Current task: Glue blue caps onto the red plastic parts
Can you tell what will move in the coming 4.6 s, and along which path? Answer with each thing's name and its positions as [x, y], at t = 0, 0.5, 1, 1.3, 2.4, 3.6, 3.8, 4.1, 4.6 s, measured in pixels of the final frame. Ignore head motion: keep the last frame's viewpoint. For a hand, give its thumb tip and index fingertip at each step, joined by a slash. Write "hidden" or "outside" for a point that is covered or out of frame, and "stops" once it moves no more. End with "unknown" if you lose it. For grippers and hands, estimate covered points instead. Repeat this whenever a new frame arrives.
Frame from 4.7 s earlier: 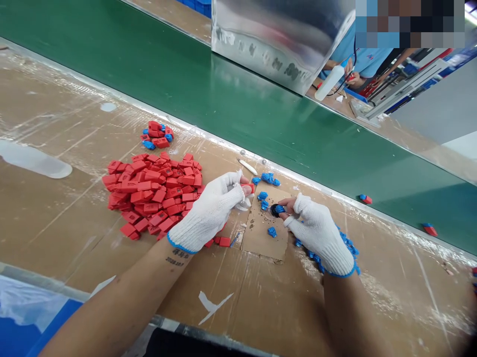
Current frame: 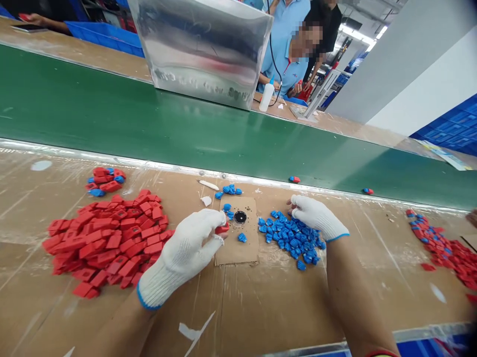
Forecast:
red plastic part: [222, 228] [216, 228] [218, 230] [192, 205] [225, 221] [228, 232] [225, 234] [231, 242] [322, 197]
blue cap: hidden [274, 202] [237, 224] [245, 214] [250, 212] [236, 228] [234, 231] [242, 241] [326, 196]
left hand: [215, 228]/[224, 227] [220, 228]/[218, 235] [225, 224]/[224, 239] [192, 202]/[199, 195] [224, 226]/[227, 222] [226, 233]/[228, 241] [231, 233]/[226, 243] [231, 232]/[229, 253] [187, 260]/[193, 258]
right hand: [294, 213]/[289, 209] [276, 206]/[273, 198] [241, 226]/[237, 236] [248, 216]/[244, 213] [249, 217]/[257, 212] [236, 229]/[231, 241] [237, 233]/[231, 244] unknown

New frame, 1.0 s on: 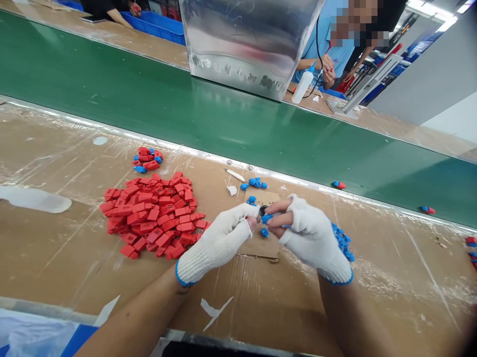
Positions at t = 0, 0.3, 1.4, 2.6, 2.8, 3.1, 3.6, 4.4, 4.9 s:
red plastic part: [246, 220] [222, 192] [253, 213] [256, 224] [253, 226] [259, 235] [373, 205] [337, 189] [337, 189]
blue cap: [267, 218] [270, 209] [284, 208] [266, 221] [263, 224] [270, 236] [381, 205] [331, 187] [331, 187]
left hand: [256, 216]/[253, 230] [225, 189]/[231, 183] [253, 218]/[256, 215] [257, 225]/[257, 233] [264, 227]/[256, 235] [264, 226]/[257, 245] [214, 243]/[219, 242] unknown
right hand: [273, 221]/[268, 230] [274, 211]/[270, 208] [282, 213]/[294, 209] [267, 223]/[263, 234] [268, 227]/[263, 237] unknown

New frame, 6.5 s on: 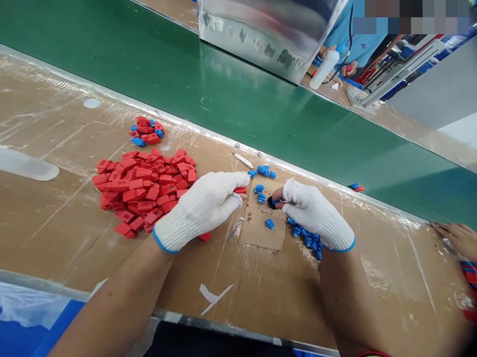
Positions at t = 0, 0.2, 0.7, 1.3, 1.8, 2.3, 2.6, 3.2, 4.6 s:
red plastic part: [240, 190] [241, 191] [242, 191] [242, 190] [242, 190] [253, 199] [258, 205] [259, 213] [434, 222]
blue cap: [274, 202] [273, 201] [274, 200] [275, 200] [280, 200] [308, 195] [301, 203] [274, 214] [452, 226]
left hand: [238, 192]/[250, 184] [235, 193]/[250, 185] [234, 192]/[248, 186] [236, 193]/[251, 186] [235, 193]/[248, 187] [248, 205]/[258, 199] [263, 213]/[258, 207] [269, 223]/[259, 220] [183, 173]/[194, 170]
right hand: [286, 204]/[272, 204] [286, 205]/[278, 208] [286, 206]/[281, 208] [289, 206]/[283, 208] [288, 202]/[288, 207] [308, 199]/[329, 204] [300, 207]/[317, 214] [279, 217]/[287, 236] [455, 202]/[442, 216]

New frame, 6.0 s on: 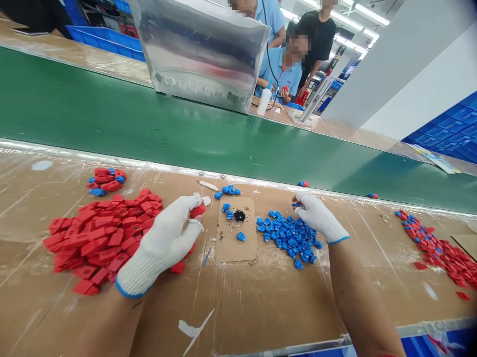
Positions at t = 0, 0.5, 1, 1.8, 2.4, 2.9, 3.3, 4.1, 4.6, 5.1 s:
red plastic part: [198, 210] [215, 228] [208, 217] [198, 203] [217, 214] [220, 220] [222, 228] [316, 199] [300, 194] [306, 199]
blue cap: hidden [228, 221] [253, 202] [243, 213] [247, 206] [231, 215] [229, 224] [322, 199] [305, 192] [311, 198]
left hand: [200, 219]/[204, 206] [223, 224]/[218, 239] unknown
right hand: [296, 209]/[291, 205] [215, 235]/[217, 236] [249, 213]/[251, 219] [247, 214]/[250, 219] [244, 212]/[264, 210] [229, 221]/[249, 220] [225, 230]/[246, 235] [320, 179]/[315, 195] [307, 175]/[304, 188] [306, 180]/[302, 187]

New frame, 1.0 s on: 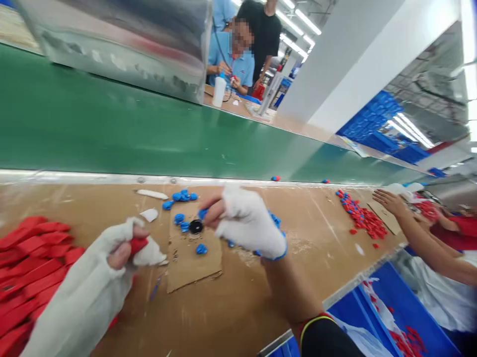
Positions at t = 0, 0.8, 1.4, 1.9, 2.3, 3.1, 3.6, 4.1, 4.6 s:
red plastic part: [139, 246] [126, 226] [158, 236] [161, 244] [167, 253] [273, 198] [258, 194] [264, 197] [239, 174]
blue cap: [203, 213] [200, 223] [197, 218] [175, 236] [171, 250] [278, 197] [262, 191] [269, 196] [235, 176]
right hand: [201, 227]/[204, 234] [206, 223]/[209, 228] [193, 227]/[217, 221] [173, 244]/[200, 237] [165, 260]/[195, 259] [272, 179]/[270, 195] [261, 174]/[260, 187] [262, 178]/[260, 185] [234, 174]/[236, 167]

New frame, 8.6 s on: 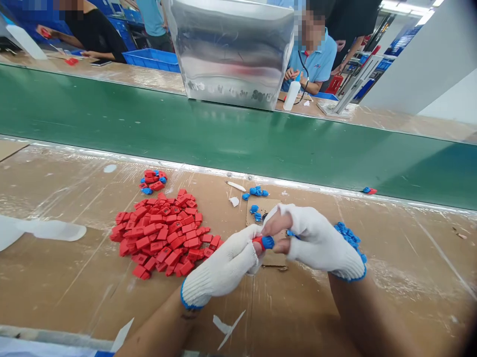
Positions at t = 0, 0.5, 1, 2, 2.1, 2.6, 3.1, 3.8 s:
red plastic part: [258, 242] [279, 268] [292, 239] [317, 183] [317, 183] [317, 183] [317, 183] hidden
blue cap: [268, 242] [288, 269] [300, 242] [325, 187] stops
red plastic part: hidden hidden hidden hidden [226, 224] [225, 209] [220, 201] [230, 215]
blue cap: hidden hidden hidden hidden hidden [269, 218] [273, 217] [282, 202]
left hand: [265, 241]/[260, 256] [277, 276]/[278, 280] [256, 238]/[259, 236] [222, 229]/[225, 235] [224, 226]/[230, 225] [234, 208]/[224, 207] [226, 201]/[225, 201] [235, 213]/[227, 210]
right hand: [274, 244]/[270, 239] [332, 235]/[259, 243] [266, 232]/[254, 241] [313, 220]/[307, 217] [315, 218]/[306, 213] [281, 221]/[276, 220] [284, 219]/[276, 215] [285, 208]/[299, 203]

